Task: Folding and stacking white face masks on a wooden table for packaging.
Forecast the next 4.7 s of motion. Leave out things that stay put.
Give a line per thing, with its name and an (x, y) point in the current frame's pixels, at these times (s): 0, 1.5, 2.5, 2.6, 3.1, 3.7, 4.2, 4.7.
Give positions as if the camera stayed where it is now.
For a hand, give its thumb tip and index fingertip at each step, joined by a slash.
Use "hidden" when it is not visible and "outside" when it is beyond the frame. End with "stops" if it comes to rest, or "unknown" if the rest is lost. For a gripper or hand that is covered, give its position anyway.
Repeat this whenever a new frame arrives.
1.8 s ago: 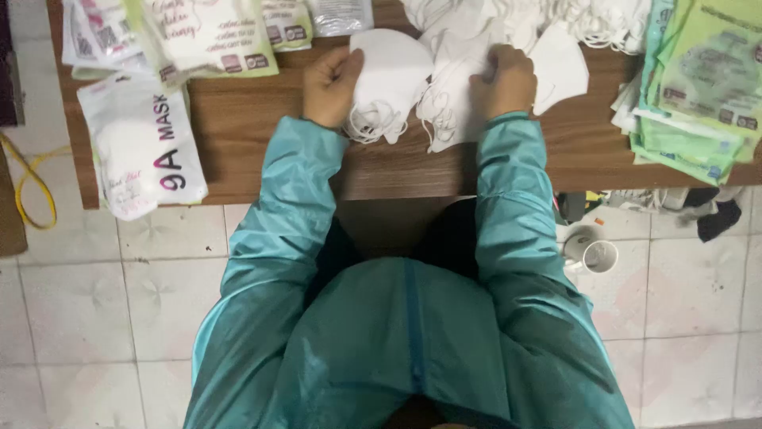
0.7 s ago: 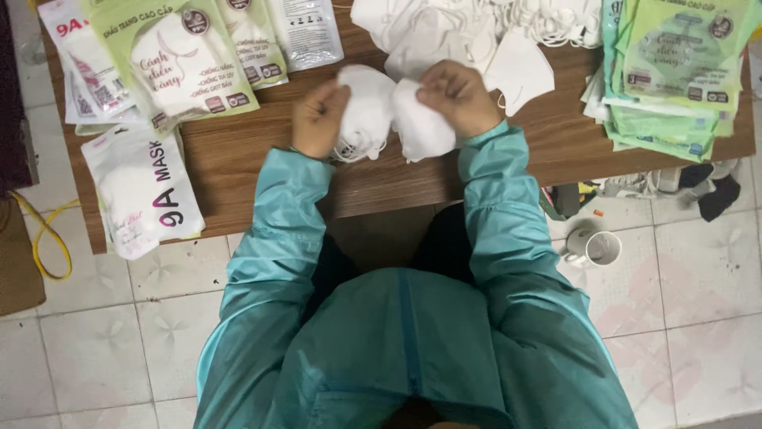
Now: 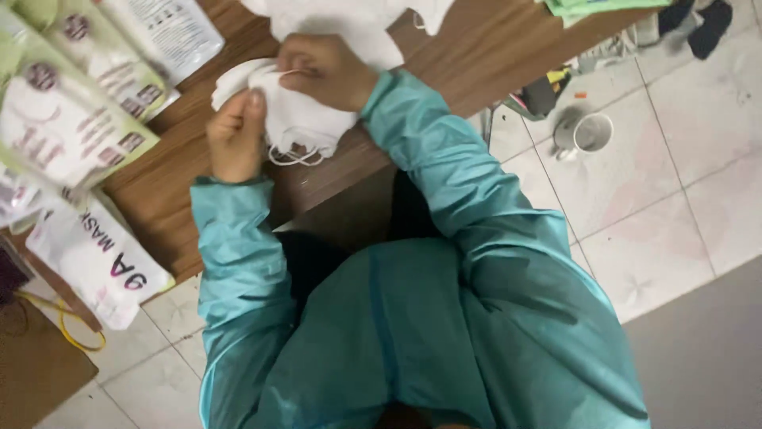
stack of white face masks: (272, 110) (215, 79) (260, 87) (261, 90) (268, 98) (250, 110) (264, 122) (268, 121)
left hand: (258, 97)/(269, 91) (171, 88)/(167, 80) (199, 80)/(213, 54) (213, 78)/(227, 64) (255, 89)/(210, 51) (219, 96)/(168, 71) (233, 111)/(193, 84) (242, 110)/(211, 86)
right hand: (277, 79)/(283, 69) (277, 59)/(273, 46) (283, 61)/(285, 58) (283, 67)/(286, 62) (279, 77)/(275, 59) (497, 88)/(515, 54) (463, 51)/(476, 15) (507, 96)/(523, 73)

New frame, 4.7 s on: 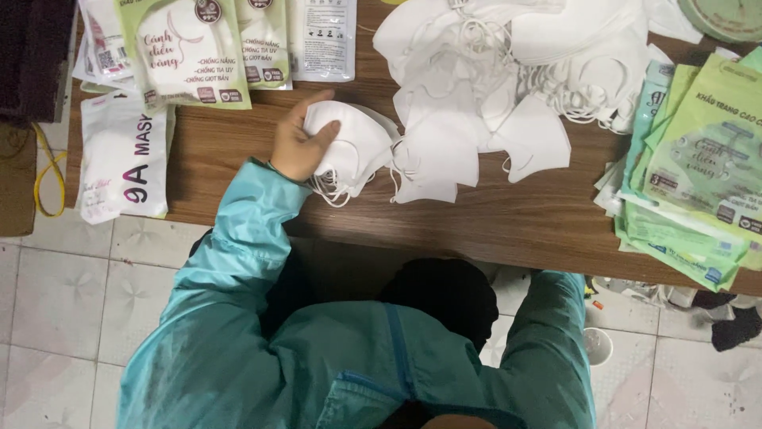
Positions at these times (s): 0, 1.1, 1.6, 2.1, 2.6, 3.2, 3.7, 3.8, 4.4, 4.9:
stack of white face masks: (350, 143) (259, 68) (297, 94) (314, 102) (288, 82) (280, 82) (278, 77) (289, 89) (300, 100) (293, 98)
white folded face mask: hidden hidden hidden hidden hidden (366, 123) (358, 102) (349, 114) hidden hidden
left hand: (337, 123)/(331, 92) (238, 54)/(200, 37) (274, 78)/(240, 43) (295, 90)/(295, 77) (265, 72)/(267, 58) (258, 68)/(262, 58) (265, 71)/(268, 59) (281, 79)/(288, 77) stops
right hand: (538, 255)/(561, 247) (516, 232)/(522, 257) (348, 146)/(363, 96) (378, 128)/(391, 101) (390, 104)/(399, 97) (385, 123)/(390, 94) (391, 88)/(395, 87) (366, 91)/(378, 89) (358, 120)/(378, 94) (362, 136)/(385, 87)

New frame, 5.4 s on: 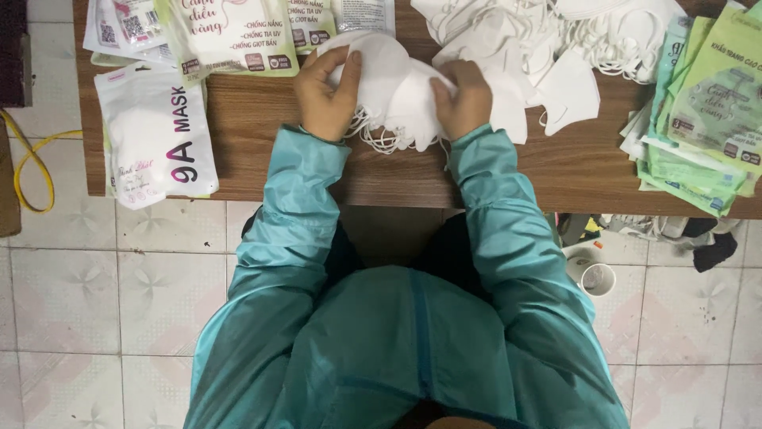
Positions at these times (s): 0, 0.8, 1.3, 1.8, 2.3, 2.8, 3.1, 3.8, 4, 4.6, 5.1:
stack of white face masks: (373, 74) (372, 70) (390, 96) (368, 67) (367, 65) (390, 95) (385, 89) (367, 76) (362, 72) (379, 95) (313, 55)
white folded face mask: (419, 102) (424, 88) (411, 107) hidden hidden hidden hidden hidden hidden hidden hidden
white folded face mask: hidden hidden hidden (419, 100) (447, 58) (408, 109) hidden hidden hidden hidden hidden
white folded face mask: hidden hidden hidden hidden hidden hidden hidden (435, 74) (466, 45) (394, 100) hidden
left hand: (356, 56)/(356, 50) (362, 55)/(363, 51) (387, 76)/(387, 69) (348, 50)/(347, 45) (349, 51)/(347, 43) (386, 76)/(385, 69) (370, 66)/(368, 60) (355, 61)/(356, 53) (354, 60)/(353, 47) (378, 70)/(373, 65) (248, 28)/(256, 12)
right hand: (434, 76)/(441, 66) (451, 70)/(467, 62) (425, 85)/(433, 79) (427, 106)/(449, 61) (469, 57)/(475, 58) (419, 94)/(429, 89) (430, 83)/(440, 74) (445, 66)/(454, 63) (491, 51)/(508, 45) (421, 79)/(422, 84) (380, 120)/(410, 69)

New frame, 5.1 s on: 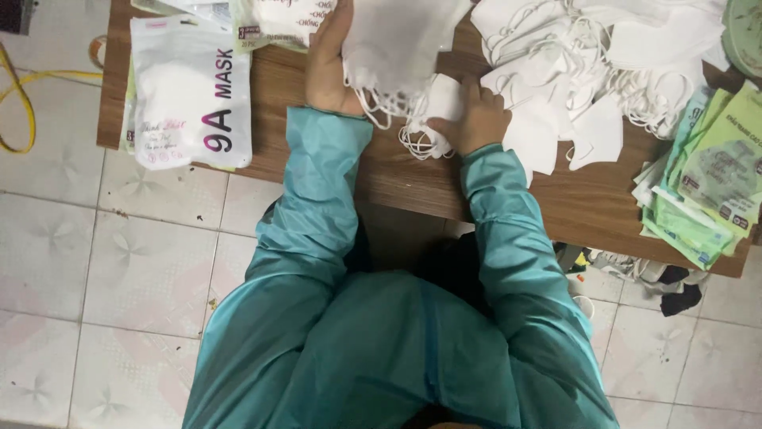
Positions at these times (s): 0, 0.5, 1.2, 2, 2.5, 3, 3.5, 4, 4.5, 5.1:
stack of white face masks: (399, 48) (428, 56) (457, 98) (452, 95) (454, 114) (445, 103) (449, 126) (460, 125) (456, 106) (483, 107)
white folded face mask: (441, 107) (482, 104) hidden hidden hidden hidden hidden hidden hidden hidden
white folded face mask: hidden hidden (540, 101) (557, 97) (469, 126) hidden hidden hidden hidden hidden
left hand: (346, 6)/outside (385, 21)/(375, 14) (445, 65)/(443, 66) (445, 67)/(443, 63) (461, 83)/(462, 86) (431, 74)/(426, 53) (458, 56)/(435, 79) (456, 63)/(438, 86) (448, 87)/(429, 47) (468, 78)/(463, 65)
right hand: (427, 123)/(467, 80) (481, 112)/(502, 81) (558, 101)/(586, 81) (612, 82)/(609, 85) (489, 97)/(497, 95) (473, 149)/(469, 93) (448, 132)/(464, 109) (464, 116)/(479, 99) (514, 119)/(523, 68) (492, 103)/(504, 88)

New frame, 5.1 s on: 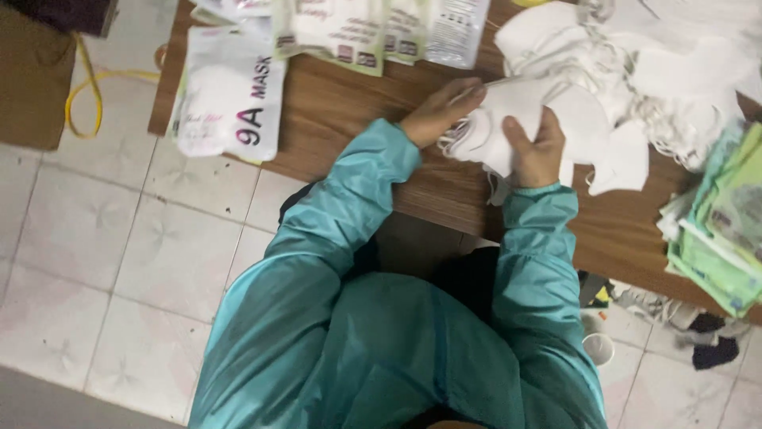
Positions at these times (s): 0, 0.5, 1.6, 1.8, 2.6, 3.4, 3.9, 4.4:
stack of white face masks: (498, 122) (475, 127) (479, 135) stops
left hand: (482, 91)/(482, 81) (472, 74)/(475, 101) (477, 73)/(501, 92) (481, 73)/(500, 96) (476, 76)/(492, 80) (480, 73)/(488, 110) (477, 75)/(490, 94) (472, 80)/(475, 76)
right hand: (507, 118)/(520, 105) (498, 133)/(501, 112) (512, 125)/(532, 93) (517, 126)/(523, 106) (513, 129)/(511, 113) (504, 135)/(508, 114) (508, 129)/(503, 118) (505, 132)/(530, 98)

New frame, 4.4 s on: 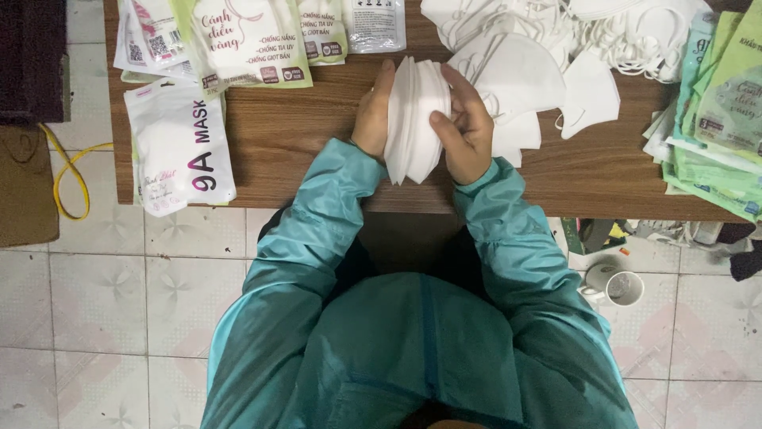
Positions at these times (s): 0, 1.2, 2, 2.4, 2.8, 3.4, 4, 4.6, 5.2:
stack of white face masks: (417, 119) (414, 122) (413, 122) (399, 104) (400, 103) (415, 112) (412, 162) (411, 168) (401, 133)
white folded face mask: (520, 75) (520, 75) (520, 75) (520, 75) (499, 72) (435, 107) hidden hidden hidden
left hand: (389, 68)/(399, 60) (394, 65)/(402, 91) (405, 69)/(392, 96) (374, 50)/(403, 50) (377, 52)/(409, 53) (399, 65)/(417, 61) (413, 110)/(448, 132) (440, 157)/(416, 137) (369, 106)/(346, 72)
right hand: (434, 113)/(448, 71) (430, 119)/(427, 93) (425, 115)/(446, 64) (509, 68)/(559, 26) (514, 78)/(544, 28) (449, 122)/(434, 134) (450, 159)/(441, 159) (411, 173)/(433, 136) (408, 145)/(409, 120)

